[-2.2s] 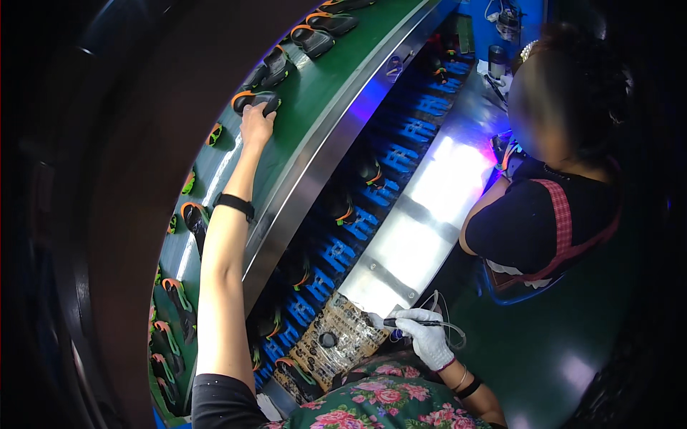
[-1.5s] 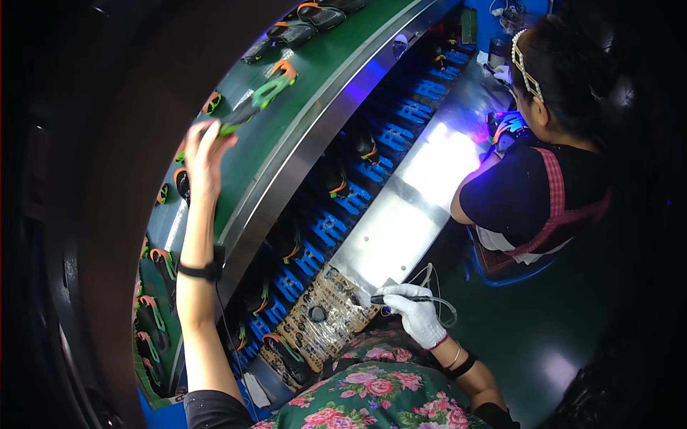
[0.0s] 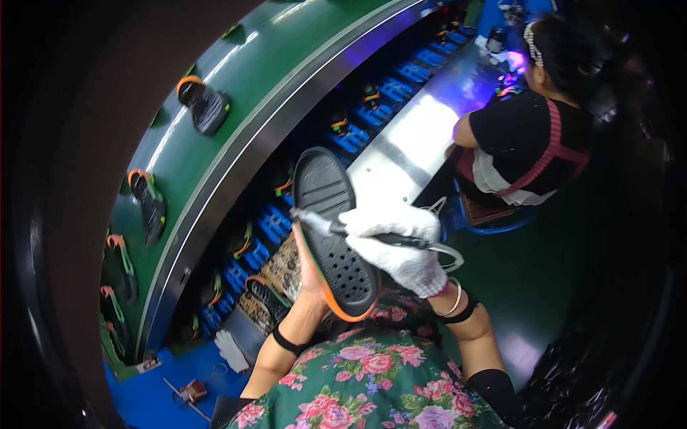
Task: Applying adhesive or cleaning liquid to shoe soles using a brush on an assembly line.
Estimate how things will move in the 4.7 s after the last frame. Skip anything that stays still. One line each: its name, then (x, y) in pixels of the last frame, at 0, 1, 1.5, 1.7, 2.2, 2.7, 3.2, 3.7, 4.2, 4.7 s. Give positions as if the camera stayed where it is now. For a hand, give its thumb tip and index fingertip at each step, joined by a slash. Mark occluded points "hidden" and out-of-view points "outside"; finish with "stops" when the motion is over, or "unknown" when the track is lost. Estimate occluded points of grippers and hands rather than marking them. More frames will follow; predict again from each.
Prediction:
glue brush with feed tube: (349, 230) (314, 225) (324, 231) (312, 252) (321, 240) (314, 273) (316, 260) (330, 259) stops
black sole with orange and green trim: (335, 234) (336, 231) (322, 238) (315, 231) (305, 229) (292, 225) (279, 211) (275, 206) (274, 198) (272, 192)
left hand: (288, 228)/(335, 209) (296, 241)/(343, 221) (287, 250)/(331, 227) (297, 242)/(340, 228) (265, 232)/(333, 221) (263, 229)/(327, 232) (250, 222)/(314, 218) (255, 216)/(312, 216) (264, 210)/(314, 213) (255, 205)/(312, 205)
right hand: (353, 244)/(353, 233) (340, 261)/(322, 242) (342, 264)/(330, 252) (336, 276)/(321, 266) (339, 273)/(328, 260) (341, 291)/(327, 283) (340, 284)/(329, 276) (347, 279)/(341, 268) (351, 282)/(342, 272) (355, 285)/(342, 274)

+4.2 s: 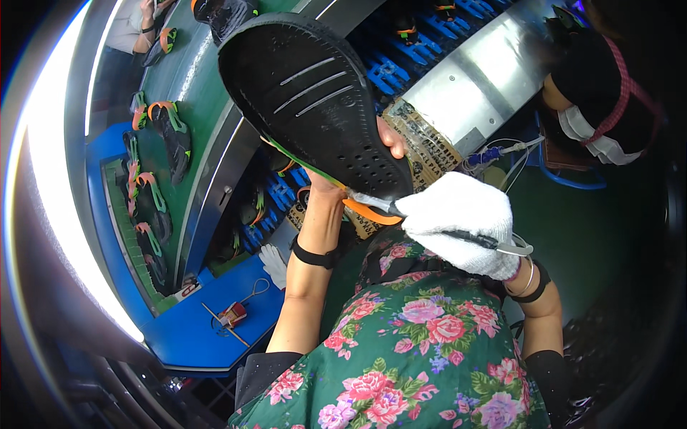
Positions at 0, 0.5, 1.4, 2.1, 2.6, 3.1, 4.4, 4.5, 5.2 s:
glue brush with feed tube: (395, 208) (395, 207) (408, 208) (412, 209) (415, 211) (438, 195) (428, 239) (435, 218) (466, 163)
black sole with orange and green trim: (317, 116) (314, 107) (334, 99) (350, 97) (361, 97) (366, 94) (447, 127) (447, 129) (430, 141)
left hand: (303, 134)/(374, 136) (289, 128)/(373, 125) (304, 134)/(392, 121) (324, 125)/(402, 122) (314, 122)/(410, 119) (326, 112)/(418, 108) (379, 90)/(444, 119) (390, 91)/(442, 117) (397, 124)/(434, 129)
right hand: (416, 236)/(407, 224) (420, 240)/(406, 228) (432, 241)/(418, 231) (436, 246)/(423, 238) (442, 246)/(429, 242) (452, 226)/(454, 221) (455, 255)/(446, 247) (457, 249)/(446, 240) (479, 180)/(478, 169)

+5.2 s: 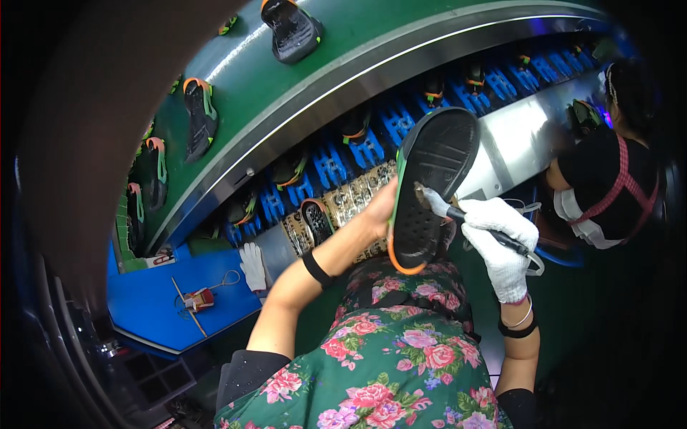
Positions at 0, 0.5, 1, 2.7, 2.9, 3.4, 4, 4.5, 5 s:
glue brush with feed tube: (456, 214) (453, 212) (455, 175) (408, 193) (424, 169) (406, 212) (401, 217) (398, 250) (415, 227)
black sole with orange and green trim: (429, 188) (411, 191) (422, 186) (394, 128) (391, 130) (384, 118) (403, 116) (436, 144) (456, 161)
left hand: (404, 165)/(436, 178) (374, 172)/(418, 173) (377, 173)/(440, 174) (362, 128)/(435, 117) (357, 122)/(435, 111) (350, 110)/(429, 103) (357, 119)/(431, 114) (373, 144)/(433, 146) (387, 155)/(438, 153)
right hand: (464, 231)/(465, 222) (461, 232)/(464, 218) (462, 223)/(462, 199) (431, 218)/(428, 198) (439, 212)/(434, 192) (427, 227)/(427, 216) (420, 250)/(413, 237) (419, 277)/(410, 264) (429, 261)/(424, 251)

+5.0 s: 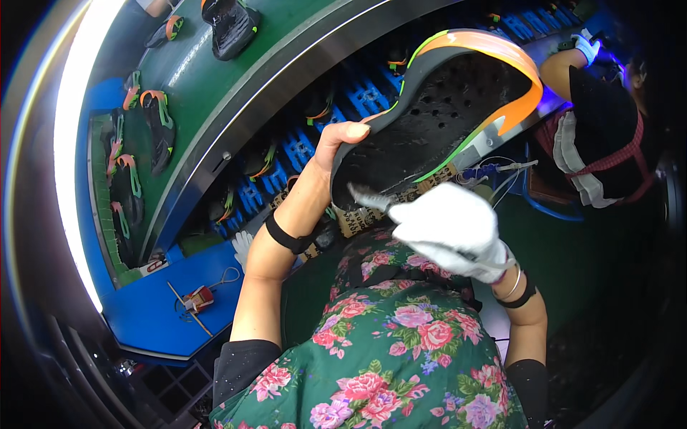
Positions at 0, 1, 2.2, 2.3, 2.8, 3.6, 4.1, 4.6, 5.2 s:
glue brush with feed tube: (389, 206) (383, 224) (473, 193) (470, 189) (455, 177) (446, 174) (454, 177) (482, 170) (504, 149)
black sole with orange and green trim: (432, 123) (394, 117) (314, 149) (326, 162) (338, 194) (337, 207) (337, 208) (366, 200) hidden
left hand: (348, 127)/(410, 115) (348, 111)/(414, 116) (295, 161)/(332, 126) (290, 173)/(352, 163) (323, 199)/(343, 192) (344, 177)/(325, 157) (337, 169)/(336, 156) (418, 29)/(409, 26) outside
right hand: (410, 243)/(400, 233) (403, 246)/(395, 229) (490, 199)/(486, 185) (489, 194)/(485, 182) (472, 178)/(464, 168) (463, 176)/(455, 164) (471, 179)/(463, 166) (498, 174)/(490, 161) (520, 158)/(513, 145)

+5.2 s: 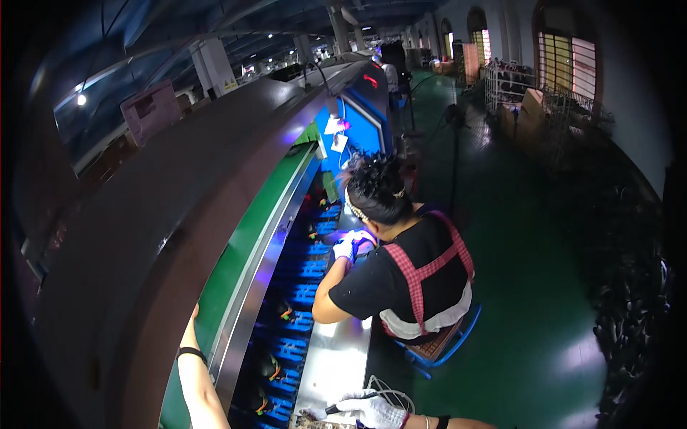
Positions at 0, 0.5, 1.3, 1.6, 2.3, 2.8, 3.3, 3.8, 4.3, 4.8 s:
glue brush with feed tube: (333, 409) (320, 419) outside outside outside (305, 406) (290, 414) outside outside outside
left hand: (184, 281)/(180, 278) (154, 331)/(150, 327) outside outside outside outside/(264, 423) outside/(265, 424) outside outside outside
right hand: (346, 402)/(337, 400) (323, 414)/(316, 402) outside outside outside (341, 407)/(335, 402) (359, 418)/(354, 413) outside outside outside

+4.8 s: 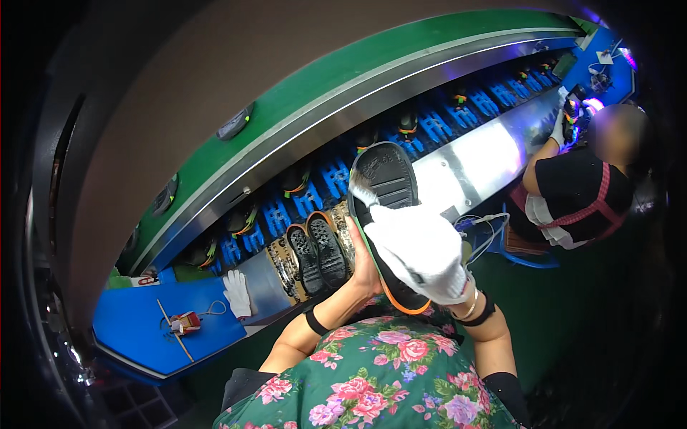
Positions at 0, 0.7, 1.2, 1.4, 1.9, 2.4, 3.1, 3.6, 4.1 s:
glue brush with feed tube: (371, 204) (357, 227) (377, 215) (362, 240) (369, 217) (376, 228) (399, 229) (396, 243) (411, 244)
black sole with orange and green trim: (386, 223) (366, 226) (362, 227) (357, 221) (353, 203) (355, 188) (361, 178) (364, 174) (378, 169)
left hand: (344, 218)/(399, 210) (330, 223)/(377, 207) (343, 223)/(379, 215) (330, 225)/(377, 214) (313, 199)/(379, 199) (317, 182)/(382, 198) (323, 175)/(392, 191) (337, 177)/(390, 189) (362, 171)/(402, 185)
right hand: (395, 251)/(381, 226) (385, 269)/(376, 246) (390, 263)/(381, 245) (383, 266)/(375, 249) (381, 255)/(370, 237) (394, 254)/(391, 238) (415, 258)/(412, 239) (411, 269)/(410, 259) (424, 265)/(427, 255)

